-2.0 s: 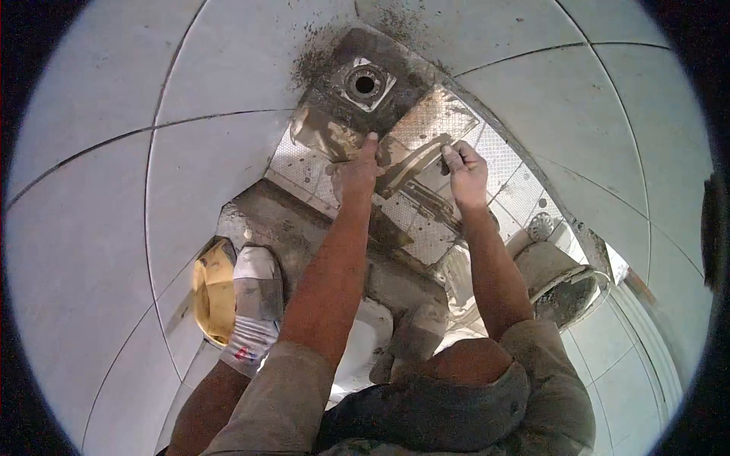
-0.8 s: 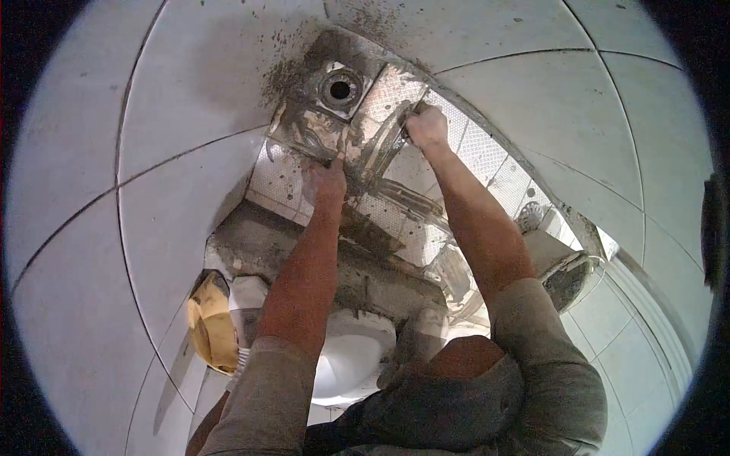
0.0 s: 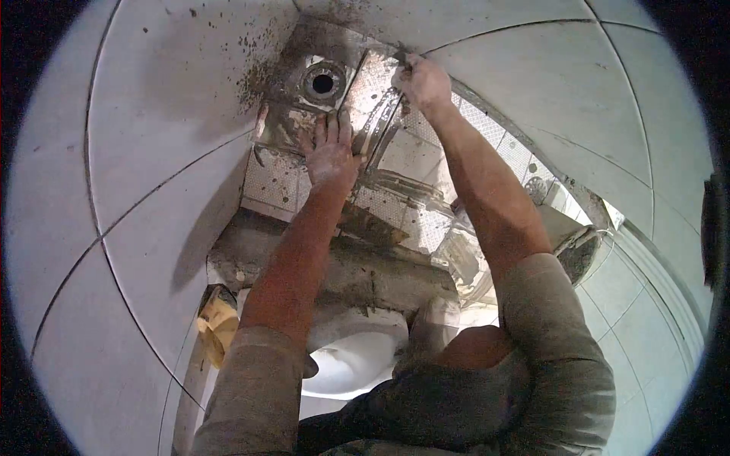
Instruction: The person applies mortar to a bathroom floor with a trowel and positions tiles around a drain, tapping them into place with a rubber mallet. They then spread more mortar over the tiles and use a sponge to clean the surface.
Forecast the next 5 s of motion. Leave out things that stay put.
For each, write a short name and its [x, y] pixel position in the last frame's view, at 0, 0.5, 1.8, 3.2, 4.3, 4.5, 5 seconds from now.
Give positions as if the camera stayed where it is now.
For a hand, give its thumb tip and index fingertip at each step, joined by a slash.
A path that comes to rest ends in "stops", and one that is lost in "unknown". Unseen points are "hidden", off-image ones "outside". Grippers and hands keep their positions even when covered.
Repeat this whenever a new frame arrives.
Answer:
L-shaped mortar-smeared floor tile: [362, 115] [361, 106] [435, 125] stops
rubber mallet with wooden handle: [460, 209] [460, 209] [495, 213] [372, 79] [354, 89] [343, 110] [329, 88]
left hand: [364, 159]/[340, 113] [366, 160]/[342, 115] [371, 166]/[346, 114] [383, 161]/[357, 113] [393, 173]/[358, 120] [377, 169]/[348, 119] [372, 168]/[352, 115]
right hand: [397, 76]/[406, 68] [394, 70]/[402, 70] [489, 206]/[515, 213] [363, 101]/[429, 56] [349, 105]/[420, 60] [350, 138]/[407, 86] [328, 115]/[398, 60]

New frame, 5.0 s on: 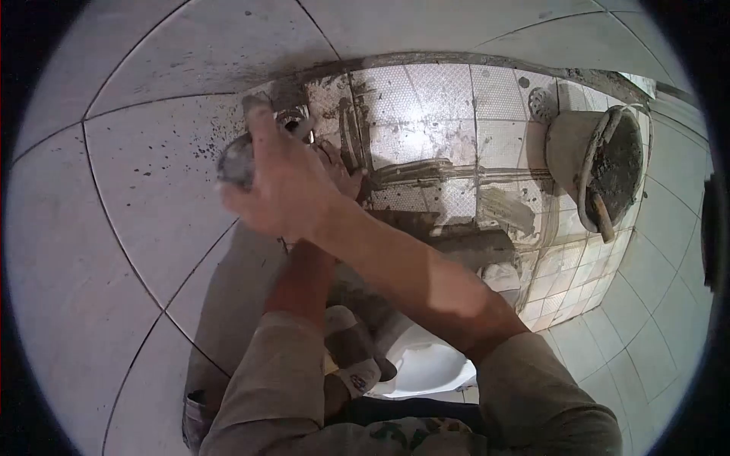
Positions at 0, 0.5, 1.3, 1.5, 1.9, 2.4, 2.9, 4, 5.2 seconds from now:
rubber mallet with wooden handle: [243, 162] [251, 158] [256, 169] [256, 162] [306, 133] [318, 117] [317, 114] [322, 95] [482, 159]
right hand: [231, 191]/[260, 115] [237, 186]/[269, 116] [244, 194]/[276, 120] [246, 188]/[281, 117] [273, 134]/[316, 72] [320, 122]/[286, 110] [304, 116]/[283, 91] [278, 88]/[300, 30] [470, 145]/[483, 84]

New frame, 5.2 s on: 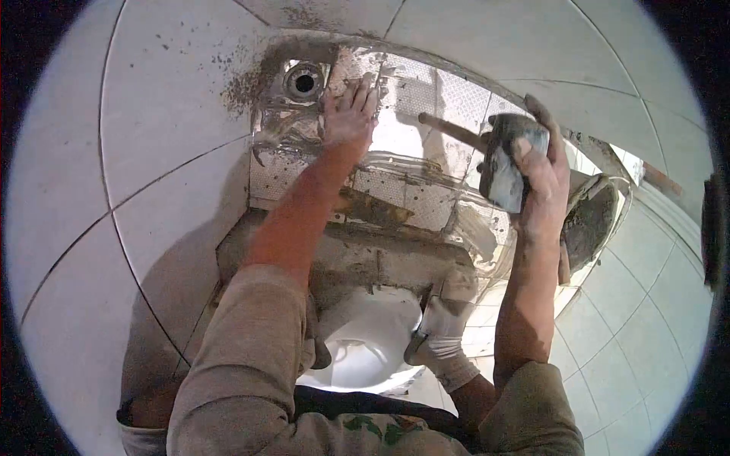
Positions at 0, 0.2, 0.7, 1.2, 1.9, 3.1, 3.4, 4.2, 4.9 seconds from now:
rubber mallet with wooden handle: [511, 162] [509, 185] [508, 197] [498, 199] [484, 206] [364, 92] [360, 87] [370, 78] [355, 86]
left hand: [375, 119]/[374, 90] [386, 96]/[384, 68] [368, 61]/[355, 37] [368, 139]/[367, 116] [347, 192]/[345, 164] [368, 193]/[359, 163] [370, 195]/[360, 164] [274, 123]/[268, 106] [276, 117]/[265, 111]
right hand: [515, 144]/[529, 106] [516, 171]/[522, 134] [509, 186]/[525, 145] [498, 185]/[522, 137] [482, 193]/[506, 142] [336, 71]/[389, 27] [323, 70]/[379, 29] [335, 59]/[397, 25] [369, 35]/[408, 28]

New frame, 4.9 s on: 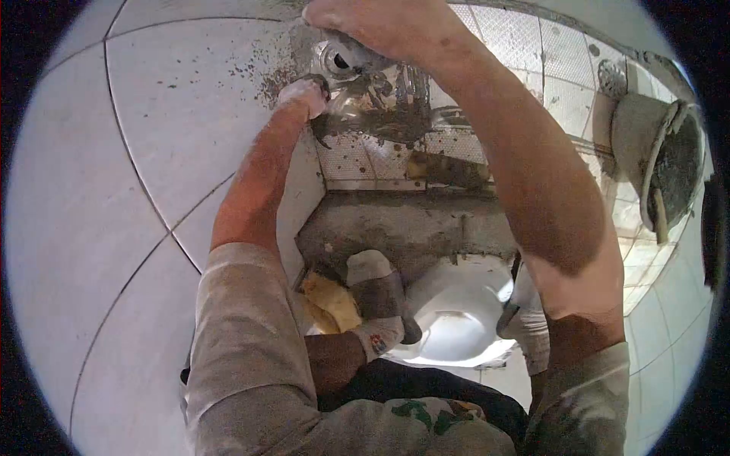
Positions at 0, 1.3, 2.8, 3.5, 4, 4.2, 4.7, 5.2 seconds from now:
rubber mallet with wooden handle: [359, 49] [357, 47] [479, 114] [487, 151] [505, 139] [501, 137] [498, 140] [494, 138]
left hand: [324, 100]/[312, 98] [338, 90]/[314, 87] [351, 143]/[327, 128] [347, 134]/[340, 123] [346, 108]/[332, 93] [372, 102]/[357, 84] [386, 88]/[366, 76] [385, 90]/[356, 73]
right hand: outside outside [447, 108]/[483, 20] [481, 168]/[497, 83] [496, 154]/[508, 98] [494, 147]/[504, 97] [496, 144]/[503, 99] [493, 155]/[511, 108]

